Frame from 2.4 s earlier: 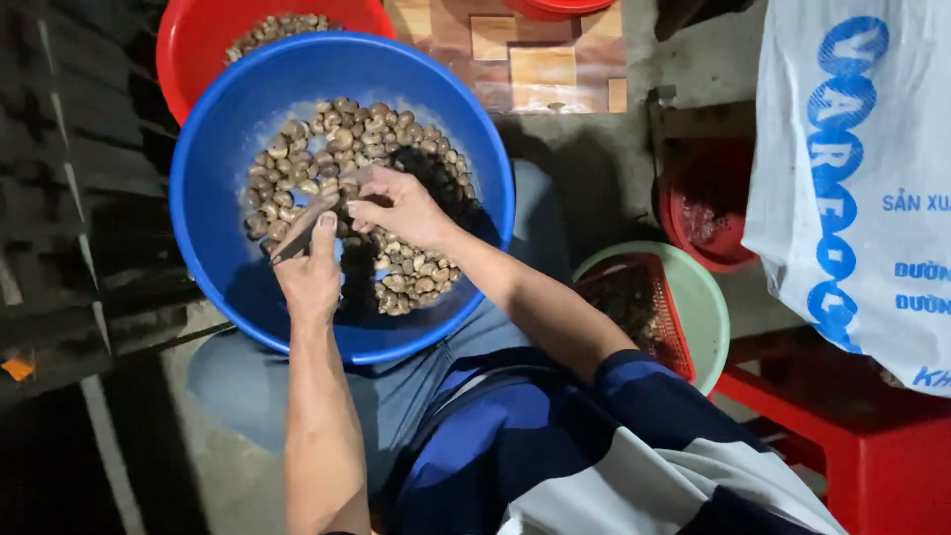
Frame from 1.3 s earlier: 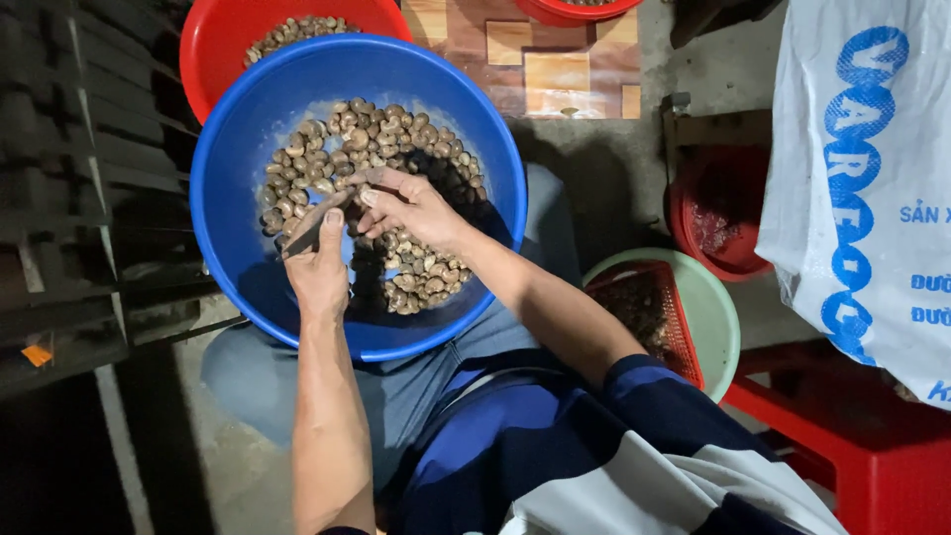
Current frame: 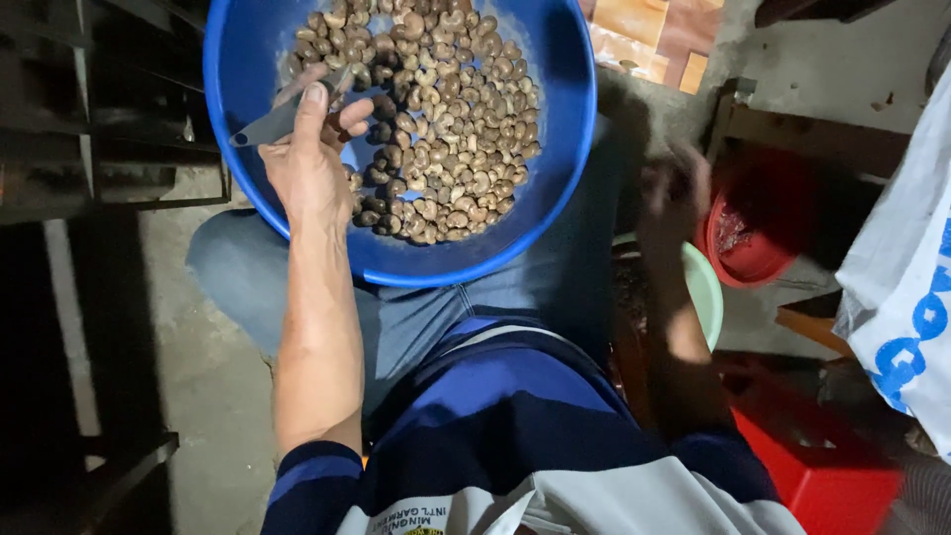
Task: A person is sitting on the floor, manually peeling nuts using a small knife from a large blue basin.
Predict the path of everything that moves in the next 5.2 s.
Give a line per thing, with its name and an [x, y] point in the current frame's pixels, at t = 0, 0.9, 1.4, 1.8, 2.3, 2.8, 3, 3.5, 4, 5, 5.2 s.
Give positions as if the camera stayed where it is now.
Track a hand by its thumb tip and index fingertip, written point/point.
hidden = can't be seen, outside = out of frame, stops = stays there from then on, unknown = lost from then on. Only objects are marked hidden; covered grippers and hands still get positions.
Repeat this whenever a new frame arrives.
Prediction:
small dark knife: [287, 116] [339, 117] [369, 121] [378, 125] [362, 125] [360, 127] [359, 126] [365, 128] [360, 126] [372, 132] [377, 133]
left hand: [318, 93]/[316, 70] [368, 100]/[375, 80] [403, 108]/[398, 91] [410, 117]/[414, 101] [398, 110]/[405, 96] [403, 117]/[410, 105] [402, 119]/[411, 107] [405, 115]/[417, 107] [399, 114]/[409, 104] [414, 121]/[419, 106] [414, 122]/[421, 108]
right hand: [661, 179]/[669, 149] [440, 146]/[445, 129] [434, 111]/[429, 80] [434, 109]/[427, 78] [430, 120]/[421, 83] [425, 128]/[417, 84] [426, 126]/[419, 87] [426, 119]/[416, 91] [429, 121]/[412, 94] [435, 120]/[424, 87] [434, 125]/[424, 92]

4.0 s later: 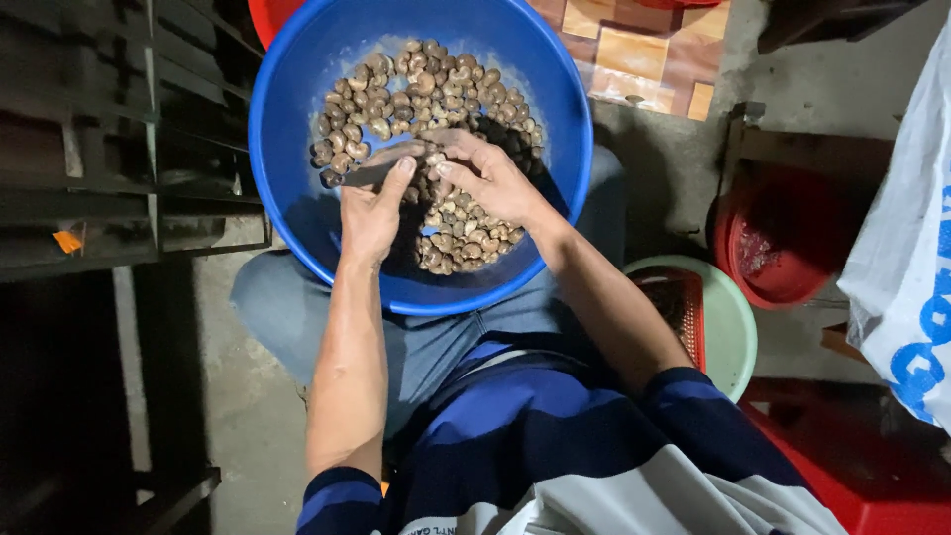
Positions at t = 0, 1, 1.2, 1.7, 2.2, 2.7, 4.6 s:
small dark knife: [376, 174] [386, 178] [391, 179] [394, 179] [390, 180] [386, 181] [303, 176]
left hand: [409, 162]/[419, 152] [423, 167]/[427, 153] [423, 168]/[430, 155] [428, 169]/[433, 157] [423, 167]/[428, 156] [424, 170]/[430, 158] [329, 153]/[336, 133]
right hand: [437, 165]/[422, 144] [444, 165]/[433, 136] [443, 169]/[434, 140] [441, 175]/[437, 142] [442, 175]/[438, 143] [443, 171]/[444, 139] [652, 296]/[649, 293]

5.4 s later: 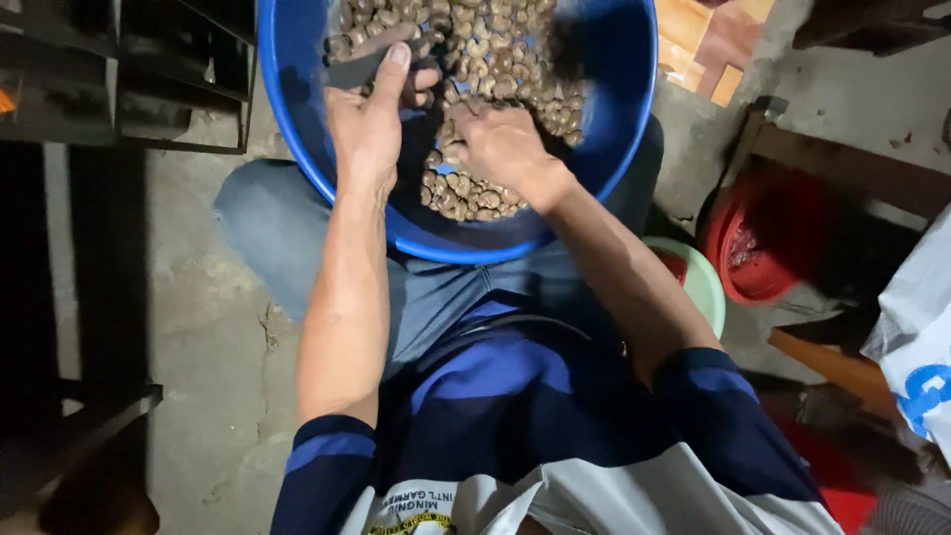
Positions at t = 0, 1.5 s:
small dark knife: [367, 68] [426, 95]
left hand: [402, 57]/[404, 33] [464, 95]/[469, 76]
right hand: [457, 147]/[458, 100] [477, 106]/[483, 53]

